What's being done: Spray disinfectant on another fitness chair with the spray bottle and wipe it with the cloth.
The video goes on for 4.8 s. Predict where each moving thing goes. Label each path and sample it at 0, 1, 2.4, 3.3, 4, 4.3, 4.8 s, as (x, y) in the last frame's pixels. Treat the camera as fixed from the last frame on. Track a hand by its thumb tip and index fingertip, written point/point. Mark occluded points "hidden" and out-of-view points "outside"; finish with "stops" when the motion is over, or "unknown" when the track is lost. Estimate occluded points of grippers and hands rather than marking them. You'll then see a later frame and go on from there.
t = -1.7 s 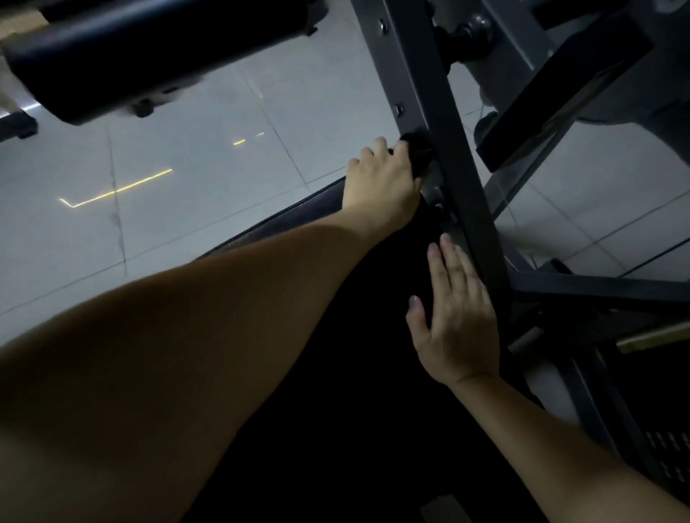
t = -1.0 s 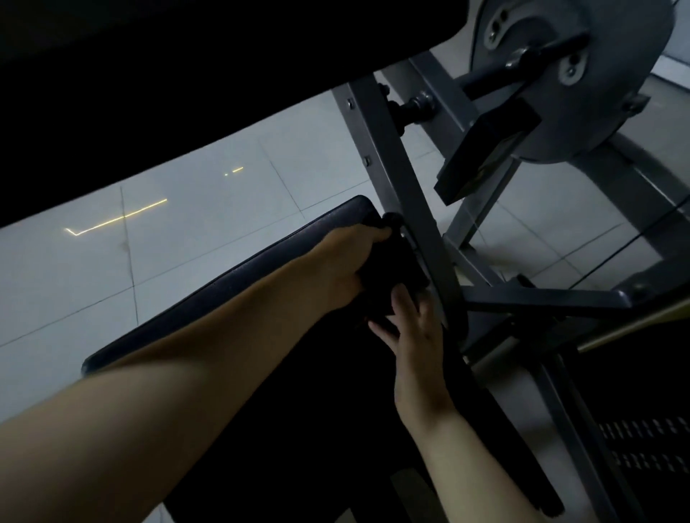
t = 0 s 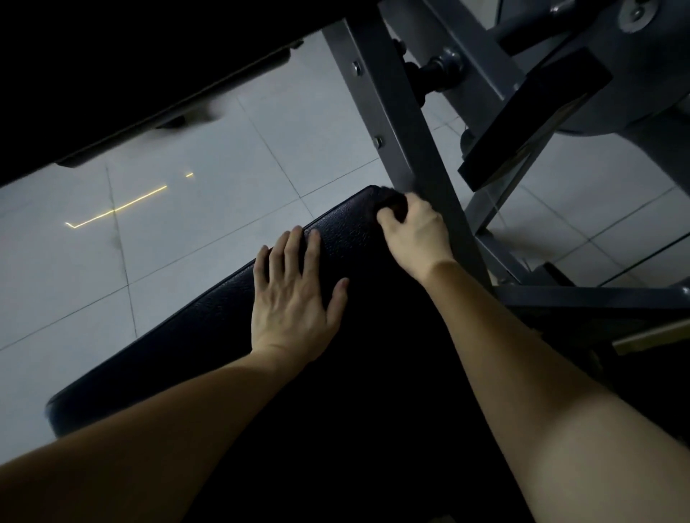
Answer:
dark brown cloth: (390, 207) (409, 218) (402, 224) (501, 369) (458, 294) (490, 359) (458, 308)
right hand: (385, 207)/(392, 212) (407, 217)/(415, 225) (402, 230)/(401, 232) (509, 359)/(502, 382) (464, 296)/(461, 309) (498, 363)/(487, 373) (471, 307)/(461, 329)

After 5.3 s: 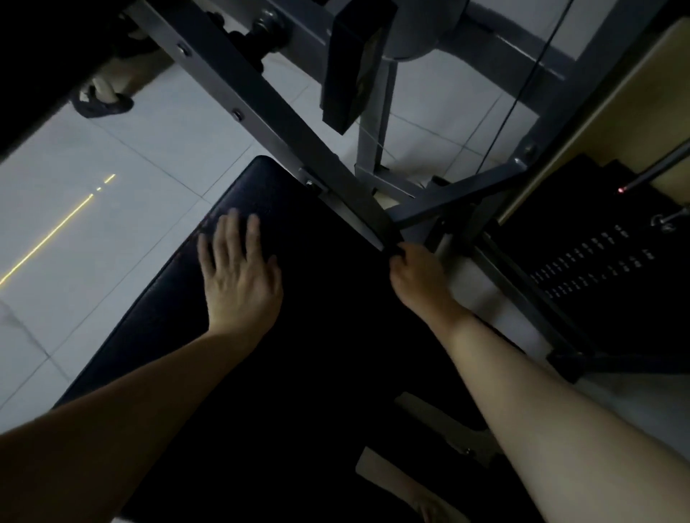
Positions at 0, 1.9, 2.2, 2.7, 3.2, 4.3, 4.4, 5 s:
dark brown cloth: (396, 253) (367, 467) outside (397, 439) (392, 430) outside outside (590, 458)
left hand: (271, 256)/(249, 217) (361, 318)/(353, 275) (362, 317)/(353, 275) (362, 318)/(353, 276) (362, 319)/(352, 275) (445, 509)/(436, 501) outside (596, 483)/(581, 458)
right hand: (402, 261)/(399, 268) (356, 485)/(344, 460) outside (413, 433)/(406, 435) (405, 408)/(396, 391) outside outside/(460, 505) outside

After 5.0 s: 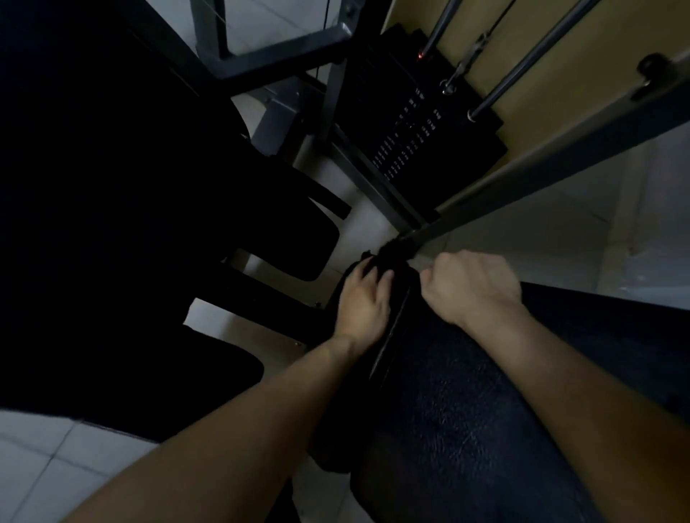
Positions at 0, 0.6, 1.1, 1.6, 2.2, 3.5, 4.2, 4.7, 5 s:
dark brown cloth: (383, 264) (356, 301) (379, 360) (304, 402) outside (447, 336) (682, 282) outside outside
left hand: (382, 277)/(380, 269) (356, 320)/(352, 297) (365, 401)/(383, 358) (315, 425)/(328, 413) outside (459, 363)/(450, 329) (666, 342)/(648, 296) outside outside
right hand: (432, 262)/(447, 288) (430, 262)/(442, 282) (433, 263)/(448, 287) (437, 267)/(448, 285) outside outside outside outside outside

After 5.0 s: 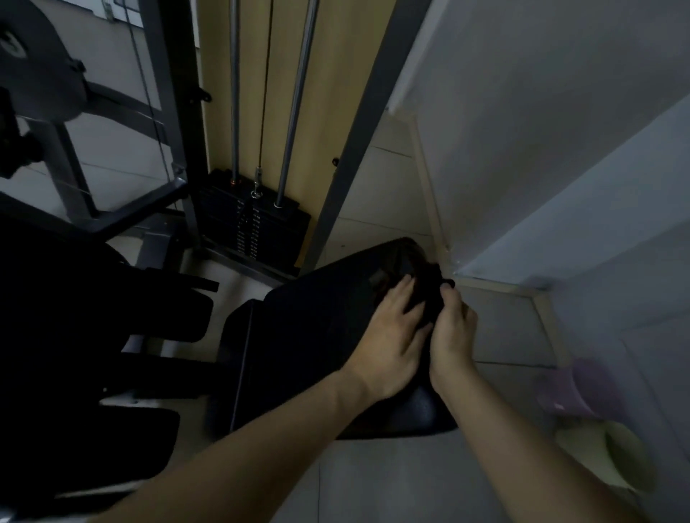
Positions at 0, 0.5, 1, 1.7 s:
dark brown cloth: (408, 278) (321, 394) (239, 407) outside
left hand: (423, 321)/(428, 290) (346, 413)/(335, 381) (256, 403)/(259, 408) unknown
right hand: (445, 288)/(427, 289) (422, 338)/(435, 305) (423, 352)/(437, 318) outside

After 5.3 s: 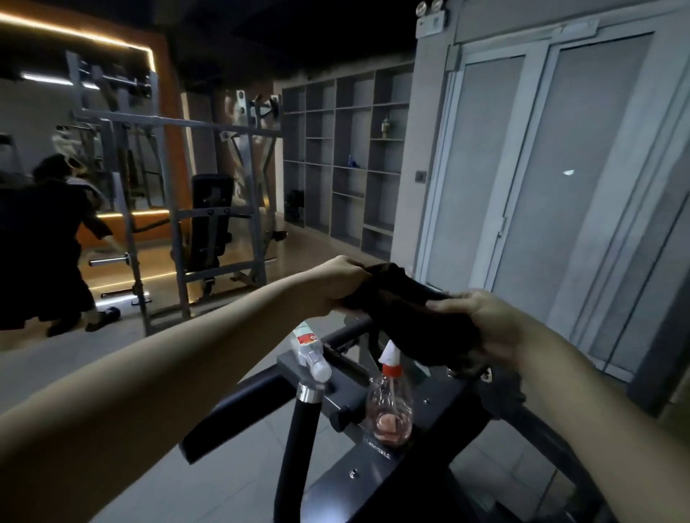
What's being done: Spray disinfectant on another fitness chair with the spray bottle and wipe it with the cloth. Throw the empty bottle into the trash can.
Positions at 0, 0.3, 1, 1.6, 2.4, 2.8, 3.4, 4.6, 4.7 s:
dark brown cloth: (415, 315) (400, 329) (397, 345) (410, 365) hidden hidden hidden hidden hidden
tall plastic bottle with green and white label: (308, 349) (308, 349) (306, 345) (217, 423) hidden outside outside hidden hidden
right hand: (423, 313)/(417, 313) (413, 317)/(416, 316) (385, 328)/(405, 313) (325, 348)/(326, 332) outside outside outside unknown

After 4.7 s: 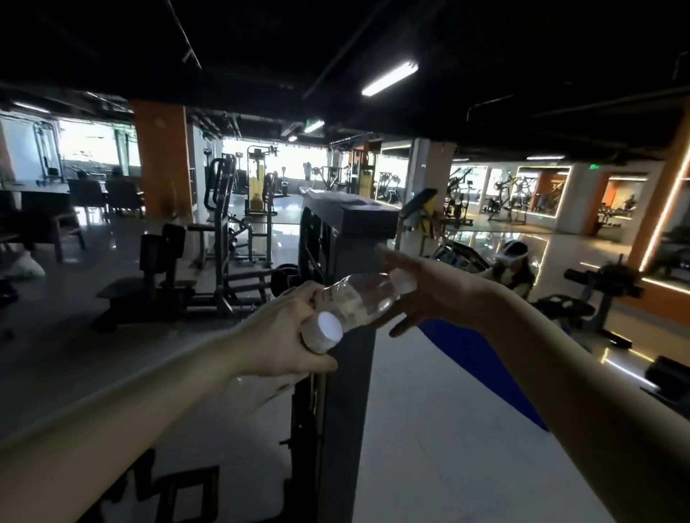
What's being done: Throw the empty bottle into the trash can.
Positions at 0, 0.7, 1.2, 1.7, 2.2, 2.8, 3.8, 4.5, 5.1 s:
tall plastic bottle with green and white label: (280, 369) (241, 259) (112, 334) hidden hidden hidden hidden hidden hidden
small clear water bottle: (358, 300) (268, 179) (127, 219) outside hidden hidden hidden hidden hidden
white tissue: (343, 197) (325, 198) (223, 243) outside hidden hidden hidden hidden hidden
left hand: (341, 370)/(330, 338) (273, 227)/(269, 223) (144, 279)/(144, 272) outside unknown
right hand: (381, 251)/(364, 287) (328, 202)/(345, 210) (218, 207)/(218, 220) outside unknown

